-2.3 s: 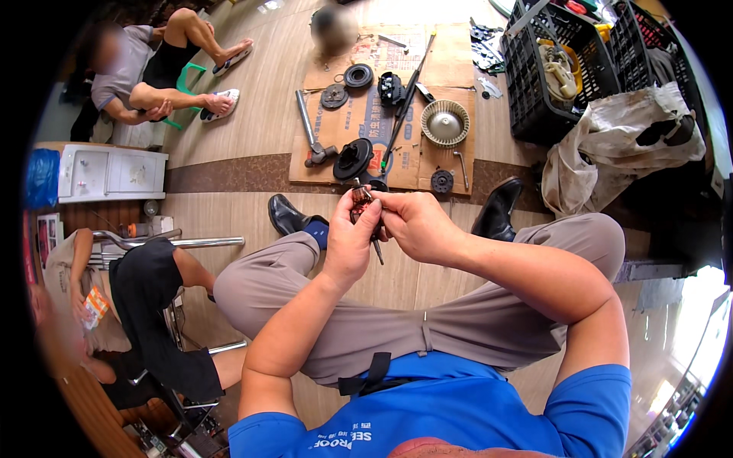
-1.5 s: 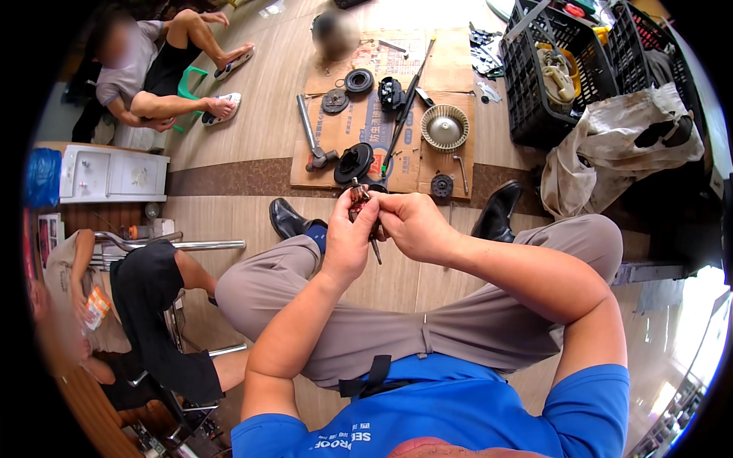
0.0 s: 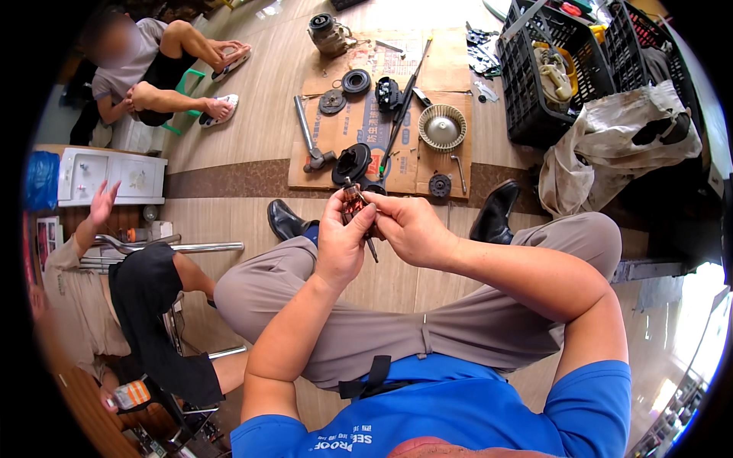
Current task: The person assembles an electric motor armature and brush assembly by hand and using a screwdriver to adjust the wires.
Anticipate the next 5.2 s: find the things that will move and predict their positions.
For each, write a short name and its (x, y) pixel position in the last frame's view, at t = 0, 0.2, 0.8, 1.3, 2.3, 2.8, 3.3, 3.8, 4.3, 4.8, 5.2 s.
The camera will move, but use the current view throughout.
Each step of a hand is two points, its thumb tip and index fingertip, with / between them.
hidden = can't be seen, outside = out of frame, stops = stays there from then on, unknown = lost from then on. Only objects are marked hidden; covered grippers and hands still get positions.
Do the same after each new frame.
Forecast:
left hand: (366, 206)/(360, 190) (369, 207)/(362, 191) (374, 203)/(373, 197) (374, 202)/(371, 197) (373, 201)/(370, 201) (371, 200)/(367, 197) (372, 206)/(366, 201) (370, 206)/(366, 200) (353, 198)/(365, 185) (368, 206)/(366, 190) (371, 207)/(366, 190)

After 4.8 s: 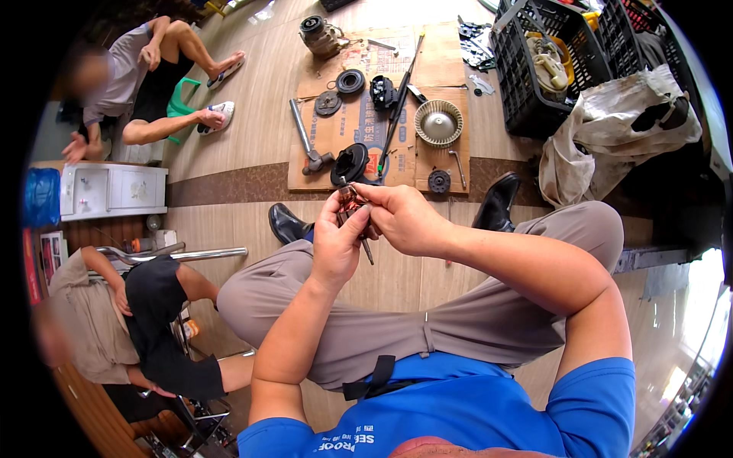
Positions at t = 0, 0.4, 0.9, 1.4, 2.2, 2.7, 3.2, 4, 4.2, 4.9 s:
copper-wound motor armature: (355, 214) (354, 214) (354, 211) (351, 216) (349, 214) (348, 214) (341, 218) (338, 222) (341, 222) (348, 220)
left hand: (364, 206)/(361, 190) (367, 207)/(362, 191) (349, 197)/(355, 179) (354, 205)/(355, 186) (363, 208)/(353, 183) (362, 208)/(351, 183) (301, 194)/(342, 187) (304, 195)/(343, 191) (308, 196)/(345, 191) (345, 216)/(351, 191)

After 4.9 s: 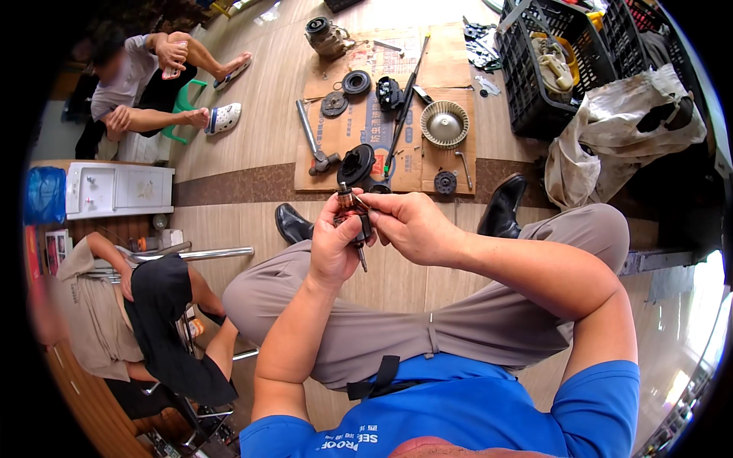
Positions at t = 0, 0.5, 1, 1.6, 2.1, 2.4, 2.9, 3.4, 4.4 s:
left hand: (351, 217)/(356, 192) (371, 217)/(362, 194) (365, 216)/(358, 194) (317, 199)/(358, 195) (363, 212)/(359, 194) (366, 214)/(359, 194) (299, 202)/(355, 193) stops
right hand: (372, 215)/(353, 202) (376, 216)/(354, 197) (375, 221)/(355, 201) (370, 211)/(347, 197) (372, 216)/(353, 200) (372, 216)/(353, 202) (373, 210)/(354, 201) (379, 204)/(364, 194) (380, 211)/(367, 203)

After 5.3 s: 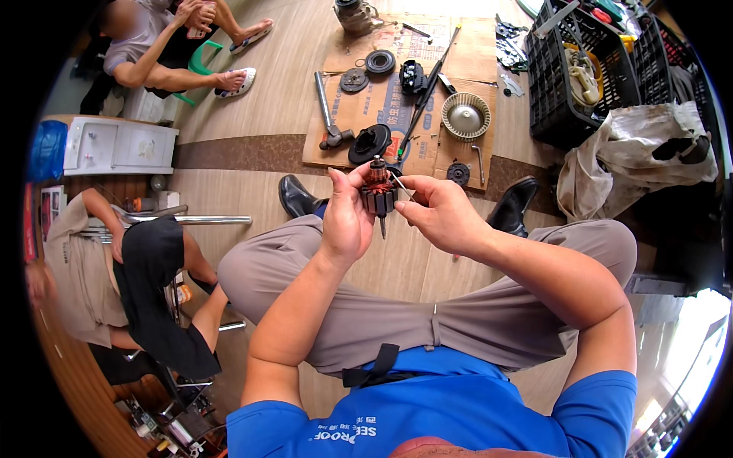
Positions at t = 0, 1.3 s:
copper-wound motor armature: (379, 195) (410, 205)
thin metal scraping tool: (402, 187) (433, 202)
left hand: (324, 171)/(378, 163) (398, 209)/(401, 188)
right hand: (399, 204)/(395, 183) (416, 225)/(404, 193)

